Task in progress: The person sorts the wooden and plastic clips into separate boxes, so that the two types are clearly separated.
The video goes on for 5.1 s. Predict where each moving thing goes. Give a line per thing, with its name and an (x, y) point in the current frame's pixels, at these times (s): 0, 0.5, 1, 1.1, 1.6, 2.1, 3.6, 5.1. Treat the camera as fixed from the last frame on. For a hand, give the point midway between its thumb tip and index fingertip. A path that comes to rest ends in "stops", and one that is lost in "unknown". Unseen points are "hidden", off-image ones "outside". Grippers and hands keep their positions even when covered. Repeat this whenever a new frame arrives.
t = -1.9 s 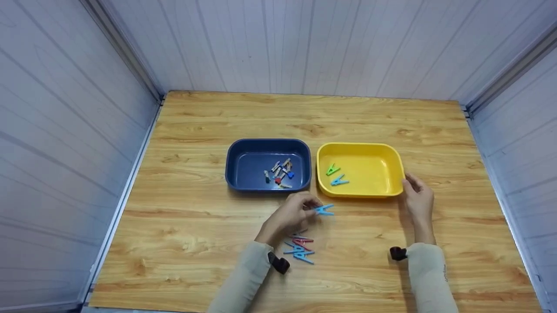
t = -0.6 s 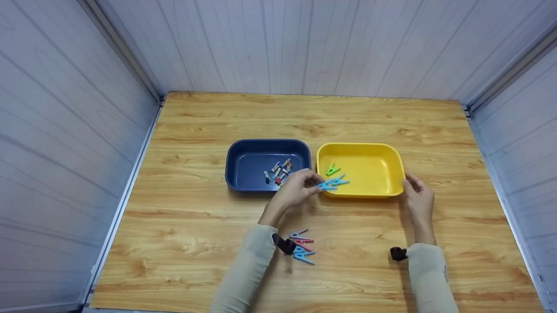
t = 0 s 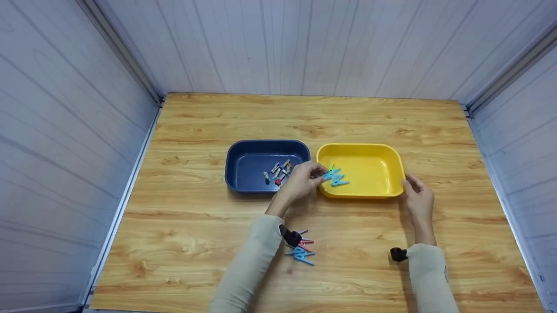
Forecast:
light blue plastic clip: (332, 176) (339, 173) (343, 170) (343, 170) (342, 178) stops
left hand: (324, 174) (332, 171) (335, 169) (336, 169) (338, 166) (334, 169) (306, 213) (298, 231)

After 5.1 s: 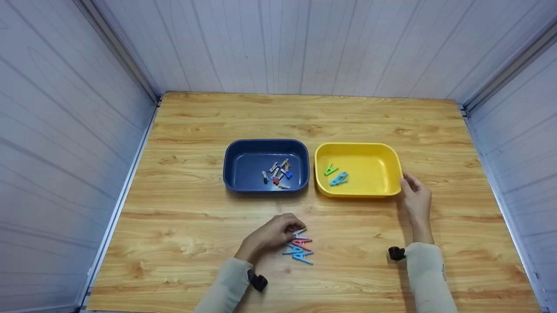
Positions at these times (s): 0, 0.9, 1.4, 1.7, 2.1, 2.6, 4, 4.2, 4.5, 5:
lavender plastic clip: (298, 234) (304, 231) (306, 223) (306, 217) (309, 209) (318, 194) (332, 171) (335, 170) (335, 176) (335, 176)
left hand: (297, 231) (302, 228) (305, 221) (304, 216) (305, 207) (314, 192) (328, 168) (330, 166) (331, 165) (329, 170)

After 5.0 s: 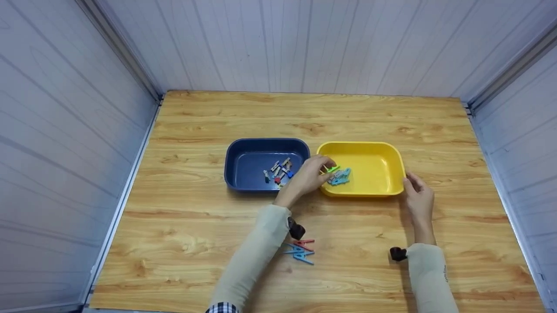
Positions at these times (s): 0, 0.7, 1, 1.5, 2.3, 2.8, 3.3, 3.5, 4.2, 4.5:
red plastic clip: (304, 243) (304, 243) (304, 243) (304, 243) (309, 241) (309, 240) (310, 231) (311, 224) (319, 203) (324, 194)
left hand: (331, 169) (331, 186) (329, 195) (322, 216) (315, 242) (315, 243) (316, 233) (318, 224) (326, 204) (330, 194)

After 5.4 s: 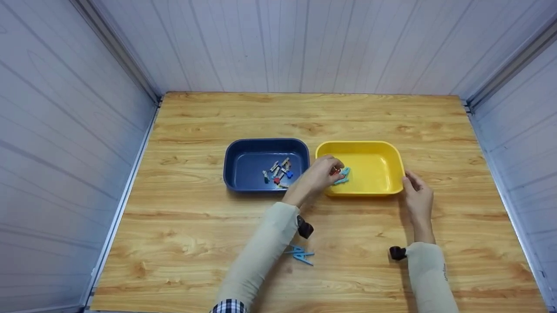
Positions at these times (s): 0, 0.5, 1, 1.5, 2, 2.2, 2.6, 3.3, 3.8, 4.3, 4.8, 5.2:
red plastic clip: (335, 171) (330, 175) (325, 178) stops
light blue plastic clip: (296, 250) (296, 250) (296, 250) (296, 250) (296, 250) (296, 250) (296, 250) (295, 249) (297, 248) (297, 240) (305, 223) (312, 212)
left hand: (340, 171) (340, 164) (331, 172) (319, 187) (304, 201) (302, 211) (301, 234) (296, 249) (295, 247) (296, 238) (303, 223) (309, 210)

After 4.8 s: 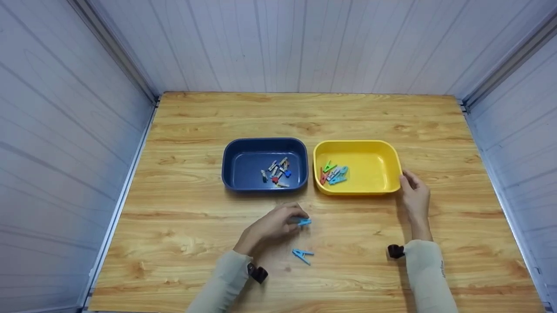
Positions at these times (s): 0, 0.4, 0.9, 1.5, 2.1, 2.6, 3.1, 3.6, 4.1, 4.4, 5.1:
light blue plastic clip: (304, 222) (310, 211) (321, 195) (330, 176) (334, 170) (333, 186) stops
left hand: (301, 221) (307, 209) (318, 194) (327, 175) (330, 167) (329, 160) (330, 170) (322, 187) (312, 213) (308, 230) (305, 253)

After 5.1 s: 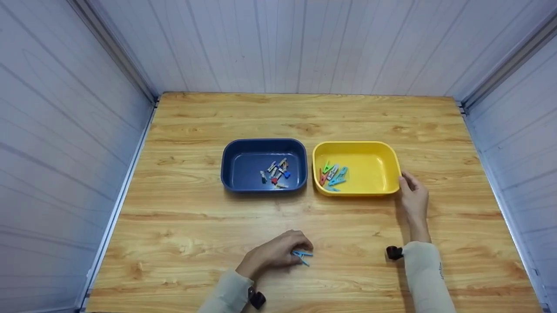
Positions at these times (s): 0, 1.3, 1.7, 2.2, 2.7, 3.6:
light blue plastic clip: (301, 256) (315, 221) (323, 202) (331, 181) (336, 176) (337, 181)
left hand: (304, 254) (315, 217) (323, 200) (331, 180) (334, 173) (335, 168)

